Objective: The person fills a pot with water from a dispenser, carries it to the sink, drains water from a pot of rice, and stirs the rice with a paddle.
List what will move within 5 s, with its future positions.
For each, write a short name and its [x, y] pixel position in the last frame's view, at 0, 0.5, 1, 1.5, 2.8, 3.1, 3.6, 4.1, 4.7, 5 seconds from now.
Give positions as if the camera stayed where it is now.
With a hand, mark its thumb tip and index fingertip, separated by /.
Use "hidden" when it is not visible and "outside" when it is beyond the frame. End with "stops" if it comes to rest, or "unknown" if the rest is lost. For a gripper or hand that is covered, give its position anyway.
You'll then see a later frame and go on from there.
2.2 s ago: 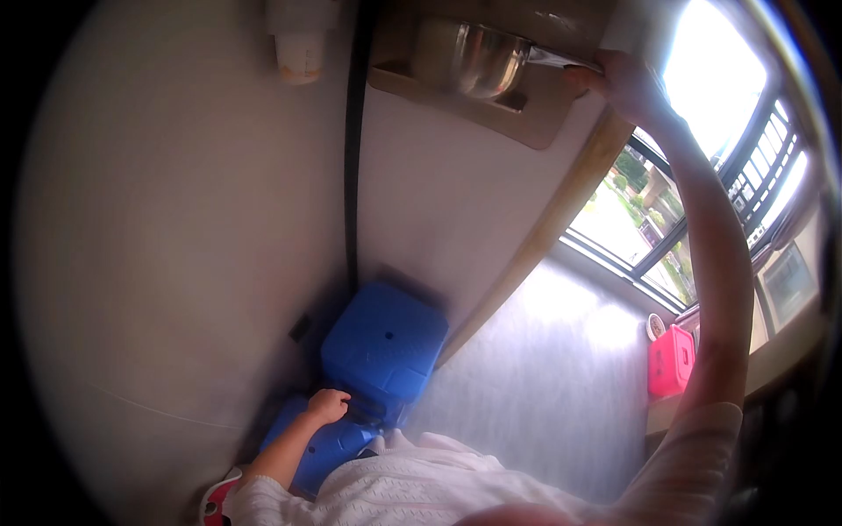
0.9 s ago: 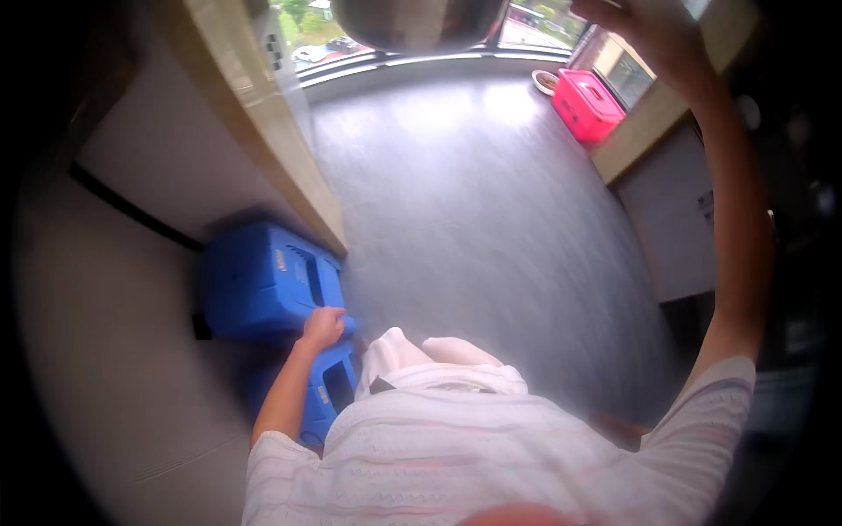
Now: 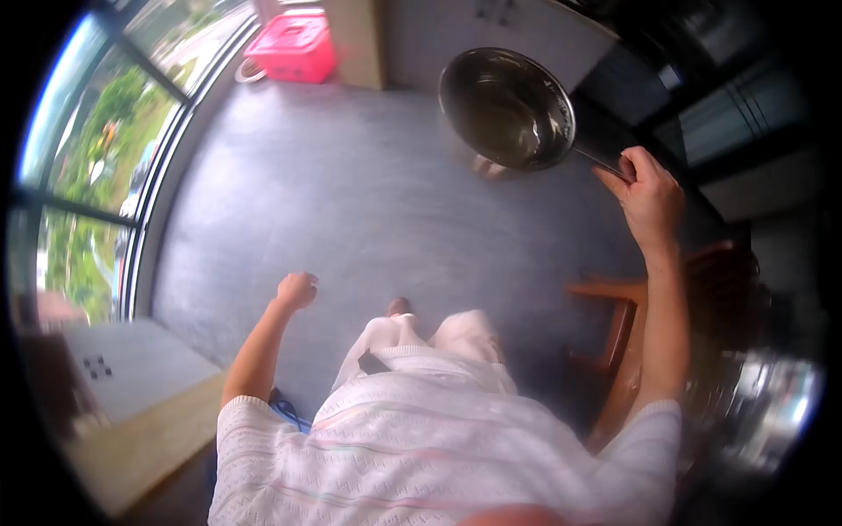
steel saucepan with black handle: [508, 110] [645, 76] [670, 54] [670, 25] outside outside outside outside outside outside
left hand: [308, 291]/[314, 283] [461, 158]/[463, 157] [541, 93]/[539, 97] [609, 72]/[606, 74] outside outside outside outside outside outside
right hand: [593, 174]/[626, 173] [677, 125]/[692, 128] [691, 88]/[702, 92] [686, 50]/[695, 54] outside outside outside outside outside outside

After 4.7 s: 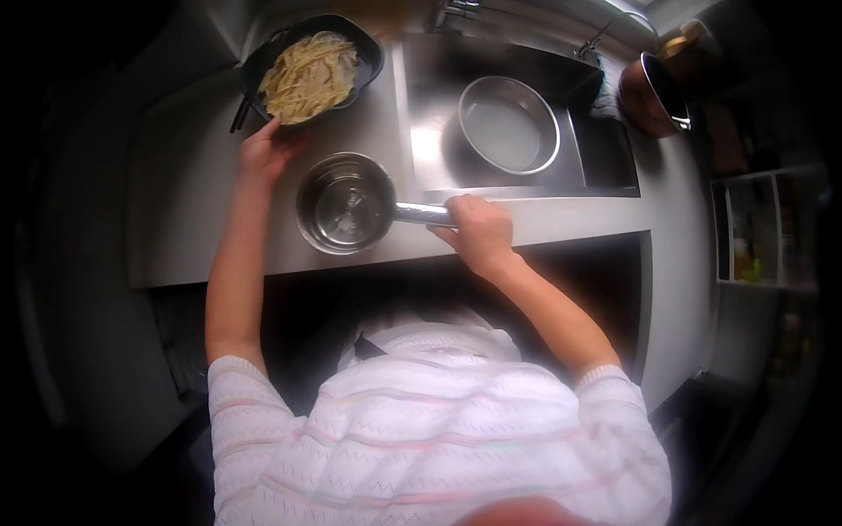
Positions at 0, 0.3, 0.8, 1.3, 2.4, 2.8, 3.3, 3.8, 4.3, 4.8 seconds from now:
steel saucepan with black handle: [346, 204] [345, 198] [401, 185] stops
dark colander of pale food strips: [312, 74] [325, 89] stops
rice cooker inner pot: [654, 95] [654, 95] [648, 91] [641, 95] [641, 116] [626, 130] [617, 128] [623, 133] [628, 134] [632, 132]
white rice paddle: [680, 122] [680, 122] [672, 113] [658, 97] [675, 85] [659, 84] [640, 69] [643, 70] [647, 69] [648, 64]
left hand: [277, 118]/[289, 116] [265, 149]/[265, 143] [492, 114]/[480, 91] [667, 100]/[634, 83] [647, 137]/[648, 137] [630, 167]/[630, 161] [618, 163]/[621, 160] [622, 170]/[626, 166] [628, 172]/[631, 168] [632, 172]/[635, 167]
right hand: [435, 227]/[453, 214] [433, 235]/[441, 212] [677, 103]/[677, 99] [675, 106]/[672, 104] [710, 116]/[704, 112] [706, 122]/[697, 114] [689, 104]/[679, 95] [694, 108]/[684, 99] [699, 109]/[690, 99] [701, 106]/[691, 94]

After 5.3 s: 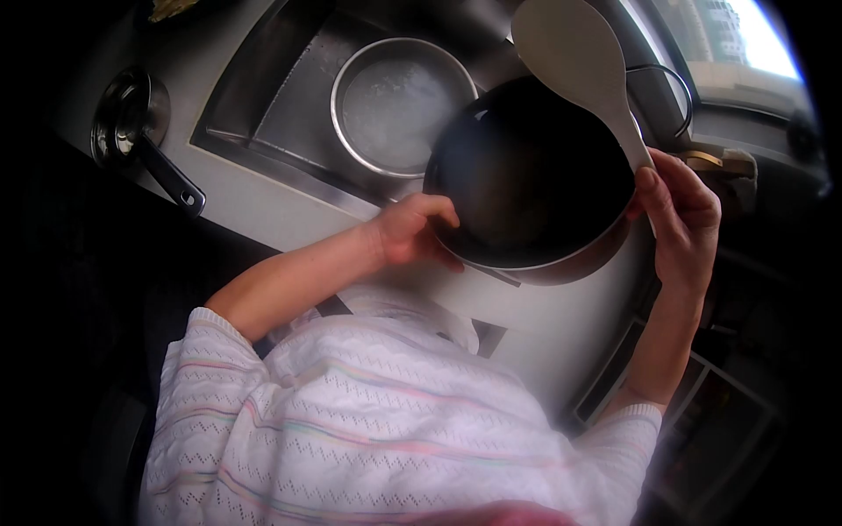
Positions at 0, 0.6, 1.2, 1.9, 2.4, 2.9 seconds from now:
rice cooker inner pot: [534, 178] [537, 174] [538, 173] [539, 166] [534, 163] [529, 158]
white rice paddle: [583, 67] [584, 62] [582, 57] [576, 45] [568, 45] [562, 34]
right hand: [643, 177]/[636, 148] [647, 170]/[641, 139] [650, 162]/[642, 130] [647, 148]/[637, 116] [641, 138]/[631, 110] [637, 128]/[626, 98]

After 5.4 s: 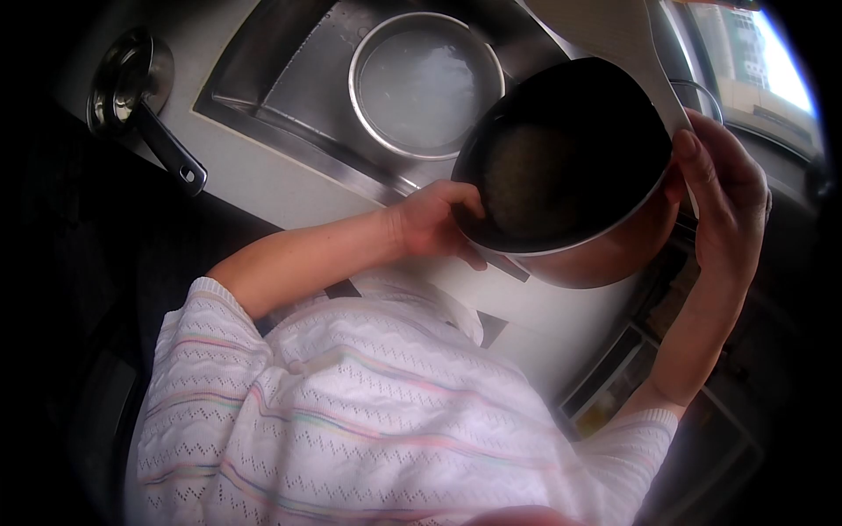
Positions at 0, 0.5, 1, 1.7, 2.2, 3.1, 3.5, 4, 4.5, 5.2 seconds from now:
rice cooker inner pot: [566, 163] [566, 162] [567, 161] [565, 162] [566, 162] [567, 161] [566, 160] [565, 160] [567, 166] [544, 168]
white rice paddle: [614, 37] [612, 36] [612, 35] [607, 34] [607, 34] [605, 33] [601, 32] [601, 33] [653, 71] [586, 189]
left hand: [477, 206]/[506, 214] [479, 205]/[505, 215] [479, 205]/[508, 213] [476, 204]/[506, 211] [477, 204]/[507, 212] [476, 207]/[509, 213] [476, 205]/[506, 213] [475, 206]/[505, 213] [472, 198]/[493, 201] [482, 187]/[489, 181]

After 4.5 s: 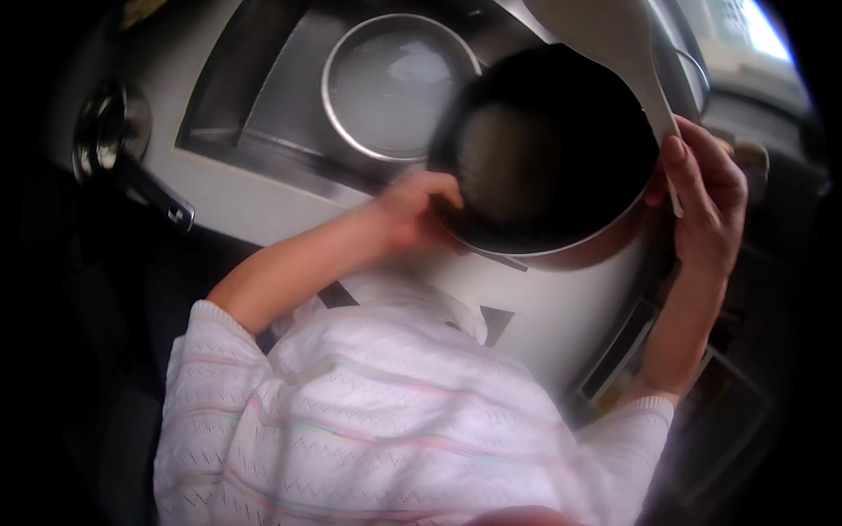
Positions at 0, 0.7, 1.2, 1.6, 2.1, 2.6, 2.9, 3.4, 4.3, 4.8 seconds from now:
steel saucepan with black handle: [113, 133] [113, 133] [113, 133] [113, 133] [113, 133] [113, 133] [113, 133] [113, 133] [131, 131] [217, 101]
rice cooker inner pot: [545, 153] [518, 153] [635, 155] [641, 198] [630, 186] stops
white rice paddle: [614, 42] [576, 170] [584, 229] [694, 236] [668, 181] [652, 191] [664, 184] [649, 176] [659, 175] [624, 206]
left hand: [452, 198]/[474, 197] [458, 185]/[464, 179] [624, 145]/[629, 133] [652, 175]/[652, 165] [649, 162]/[632, 140] [649, 162]/[646, 129] [566, 26]/outside [103, 186]/[108, 178] [144, 184]/[159, 183] [214, 230]/[236, 224]
right hand: [674, 151]/[659, 113] [570, 202]/[576, 190] [584, 236]/[589, 221] [676, 278]/[677, 264] [664, 215]/[667, 205] [660, 224]/[658, 222] [664, 210]/[663, 206] [656, 210]/[656, 200] [663, 205]/[662, 197] [646, 235]/[641, 222]

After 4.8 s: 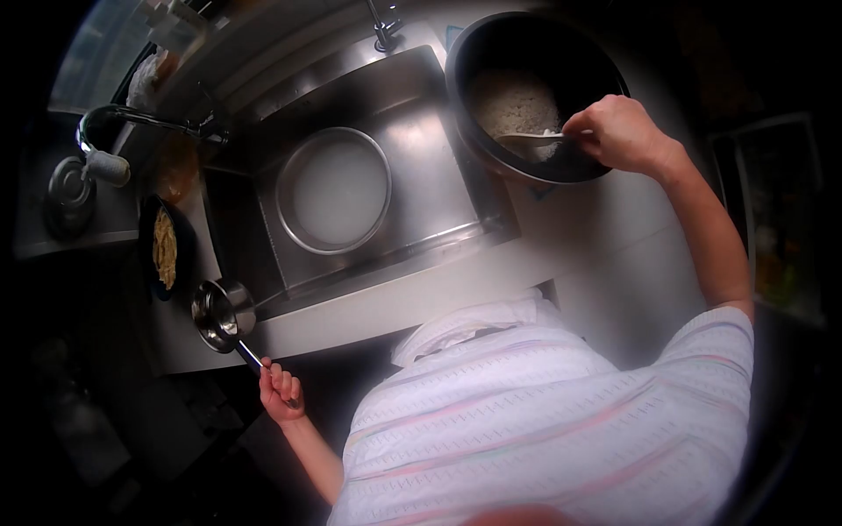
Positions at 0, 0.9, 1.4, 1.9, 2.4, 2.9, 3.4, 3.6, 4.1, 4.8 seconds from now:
steel saucepan with black handle: [224, 314] [373, 58] [391, 32] [400, 26] [354, 37] [337, 53] [347, 53] [350, 51] [376, 47] [440, 46]
white rice paddle: [530, 139] [572, 102] [569, 101] [576, 79] [570, 70] [564, 66] [534, 59] [508, 99] [554, 75] [571, 119]
left hand: [259, 368]/[265, 362] [314, 225]/[331, 215] [349, 162]/[351, 167] [367, 139]/[363, 144] [303, 175]/[326, 164] [294, 195]/[313, 183] [302, 199]/[320, 189] [305, 196]/[321, 187] [325, 187]/[335, 184] [389, 153]/[382, 154]
right hand: [588, 138]/[572, 130] [620, 112]/[602, 105] [612, 108]/[596, 101] [614, 94]/[604, 86] [610, 92]/[602, 86] [609, 91]/[601, 85] [580, 81]/[572, 73] [559, 116]/[550, 108] [598, 86]/[589, 79] [620, 117]/[614, 115]

